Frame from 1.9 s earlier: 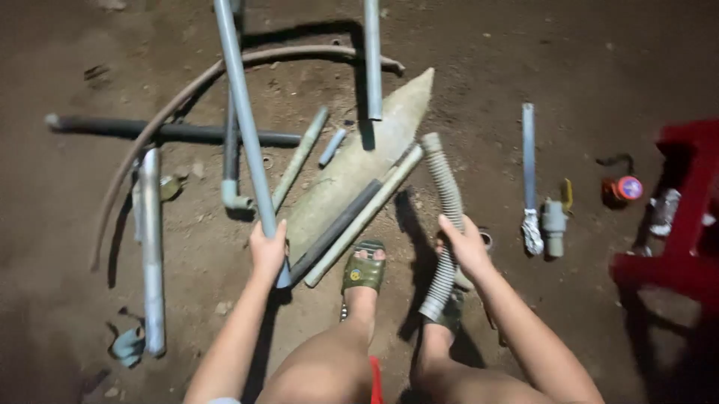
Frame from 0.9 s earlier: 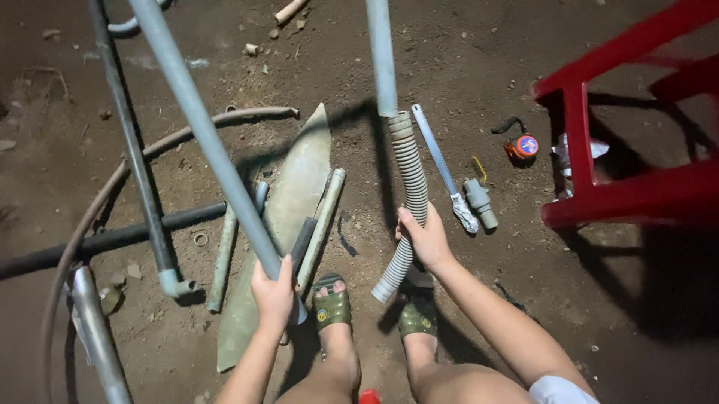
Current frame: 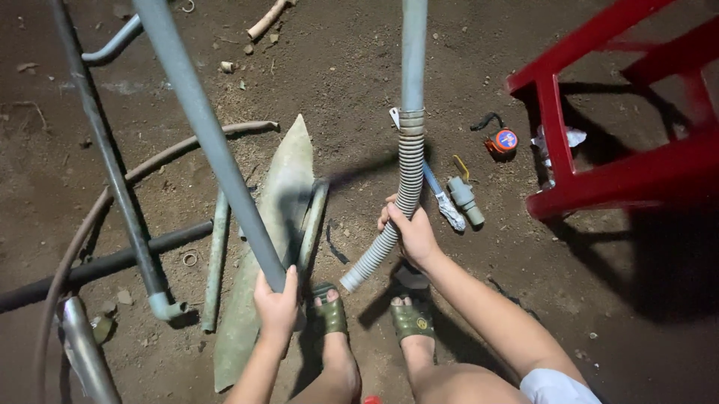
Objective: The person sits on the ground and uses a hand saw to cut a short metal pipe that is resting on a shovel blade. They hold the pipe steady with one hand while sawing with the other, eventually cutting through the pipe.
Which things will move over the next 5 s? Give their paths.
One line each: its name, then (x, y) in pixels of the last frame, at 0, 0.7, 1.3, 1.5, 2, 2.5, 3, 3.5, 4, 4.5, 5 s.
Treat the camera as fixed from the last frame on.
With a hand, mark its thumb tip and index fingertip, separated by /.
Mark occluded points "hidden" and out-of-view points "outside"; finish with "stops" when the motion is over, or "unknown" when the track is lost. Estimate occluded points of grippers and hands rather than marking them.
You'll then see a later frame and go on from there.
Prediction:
grey U-shaped PVC pipe assembly: (200, 112) (228, 119) (217, 131) (222, 130) (197, 113) (196, 118) (184, 128) (112, 141) (113, 153) (126, 179) (118, 180)
grey corrugated hose: (407, 200) (419, 128) (399, 116) (392, 118) (398, 131) (385, 147) (372, 141) (414, 154) (445, 139) (451, 125) (452, 125)
hacksaw blade with wrapped handle: (431, 180) (431, 180) (431, 180) (431, 180) (431, 180) (431, 180) (431, 180) (431, 180) (431, 180) (431, 180) (416, 150)
left hand: (291, 272)/(281, 266) (266, 199)/(273, 206) (254, 187)/(275, 192) (262, 189)/(277, 194) (281, 234)/(276, 225) (269, 237)/(275, 228) (257, 226)/(270, 231) (210, 247)/(221, 251) (206, 274)/(208, 284) (185, 289)/(194, 298) (150, 284)/(141, 304)
right hand: (390, 207)/(388, 201) (370, 188)/(364, 176) (337, 211)/(334, 201) (324, 221)/(323, 209) (363, 222)/(361, 210) (359, 235)/(358, 226) (366, 231)/(372, 223) (414, 215)/(418, 216) (440, 196)/(438, 195) (473, 171)/(488, 167) (442, 203)/(448, 198)

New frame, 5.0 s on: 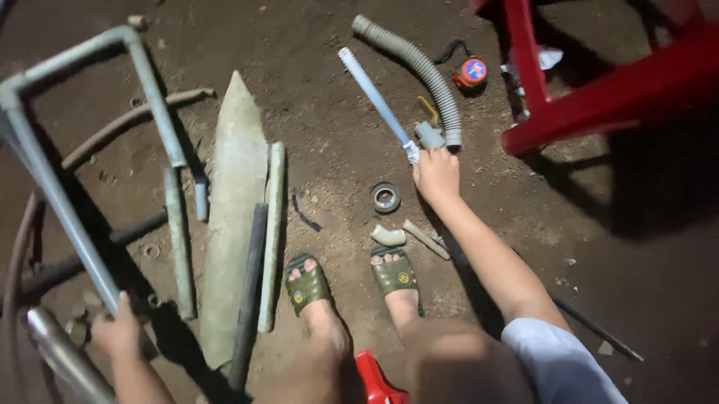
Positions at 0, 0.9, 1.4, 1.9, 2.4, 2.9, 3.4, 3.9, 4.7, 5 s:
grey U-shaped PVC pipe assembly: (51, 185) (66, 217) stops
hacksaw blade with wrapped handle: (382, 109) (373, 116) (380, 118) (394, 92) (382, 89) (281, 137) (227, 144) (215, 148) (217, 154) (223, 149)
pale greenish straight pipe: (272, 236) (272, 236) (266, 233) (268, 233) (252, 225) (220, 239) (213, 239) (209, 246) (229, 204) (230, 200)
left hand: (121, 289)/(118, 309) (206, 247)/(184, 260) (279, 248)/(266, 254) (285, 249)/(270, 250) (270, 247)/(249, 224) (240, 247)/(220, 236) (236, 246)/(216, 227) (237, 245)/(215, 229) (254, 209)/(231, 191) (249, 208)/(231, 190)
right hand: (417, 163)/(423, 156) (408, 168)/(420, 159) (421, 170)/(423, 161) (406, 160)/(410, 160) (393, 170)/(385, 174) (342, 176)/(343, 171) (287, 170)/(296, 166) (280, 169)/(288, 165) (286, 171)/(291, 166) (291, 172)/(298, 168)

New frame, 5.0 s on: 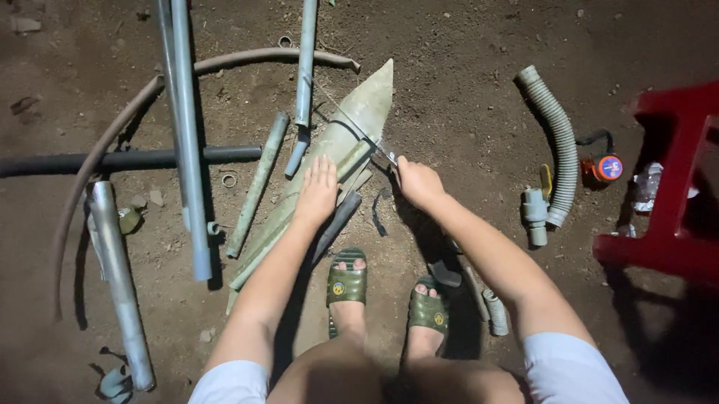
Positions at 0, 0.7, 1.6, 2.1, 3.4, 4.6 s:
hacksaw blade with wrapped handle: (355, 126) (355, 125) (392, 162) (360, 129) (406, 165) (397, 158)
right hand: (398, 173)/(404, 172) (392, 178)/(401, 178) (436, 208)/(445, 207) (402, 175)/(410, 173) (456, 209)/(465, 208) (450, 203)/(458, 201)

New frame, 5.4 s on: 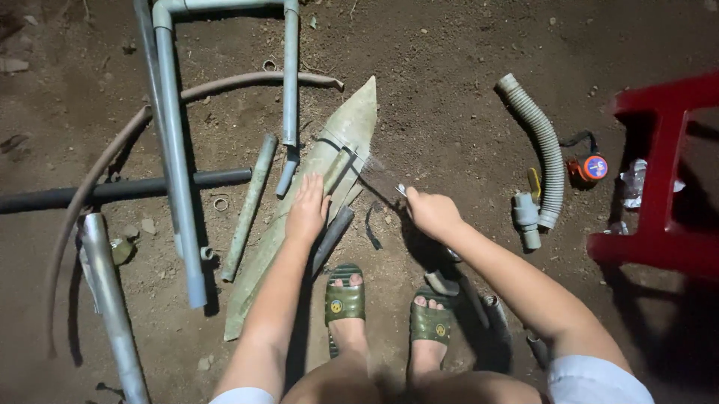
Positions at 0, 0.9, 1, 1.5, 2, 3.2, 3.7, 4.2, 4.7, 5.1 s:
hacksaw blade with wrapped handle: (366, 165) (347, 147) (349, 147) (386, 173) (349, 146) (381, 166) (365, 157) (393, 181) (370, 159) (369, 158)
right hand: (411, 205)/(417, 202) (395, 191)/(401, 188) (398, 191)/(404, 188) (436, 215)/(445, 214) (397, 188)/(400, 186) (430, 207)/(434, 199) (403, 198)/(409, 194) (443, 227)/(451, 222) (418, 195)/(425, 191) (417, 194)/(425, 190)

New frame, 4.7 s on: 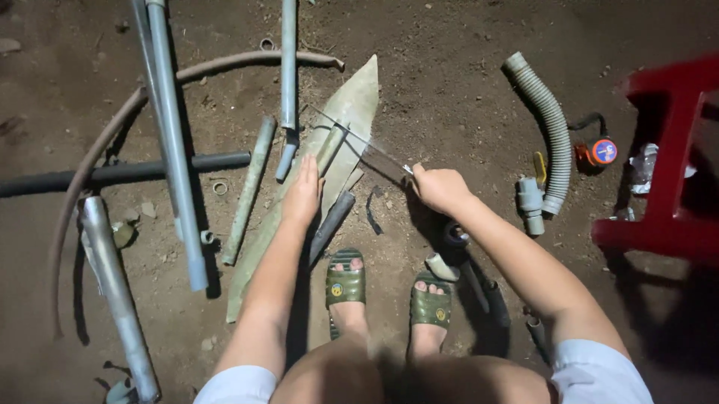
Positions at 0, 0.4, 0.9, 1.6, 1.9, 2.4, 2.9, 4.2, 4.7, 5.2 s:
hacksaw blade with wrapped handle: (368, 144) (368, 143) (376, 150) (354, 135) (357, 137) (367, 146) (391, 162) (361, 141) (379, 155) (362, 141)
right hand: (418, 181)/(425, 177) (417, 180)/(425, 176) (423, 184)/(428, 179) (402, 177)/(409, 175) (402, 180)/(411, 179) (412, 189)/(422, 189) (441, 206)/(451, 205) (400, 185)/(408, 184) (430, 202)/(438, 202) (410, 178)/(418, 174)

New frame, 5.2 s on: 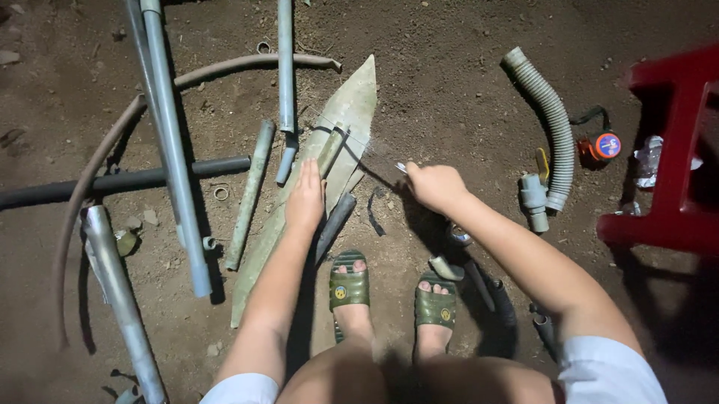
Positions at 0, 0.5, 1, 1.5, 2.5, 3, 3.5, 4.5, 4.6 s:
hacksaw blade with wrapped handle: (362, 145) (383, 156) (383, 155) (383, 153) (352, 137) (383, 158) (357, 136) (382, 157) (383, 157)
pale greenish straight pipe: (324, 164) (325, 167) (325, 167) (324, 164) (325, 163) (326, 168) (325, 167) (295, 220) (296, 219)
right hand: (411, 180)/(419, 176) (438, 199)/(447, 195) (437, 196)/(447, 195) (438, 191)/(447, 189) (400, 171)/(405, 168) (434, 202)/(442, 200) (394, 171)/(403, 168) (434, 202)/(442, 198) (434, 205)/(444, 202)

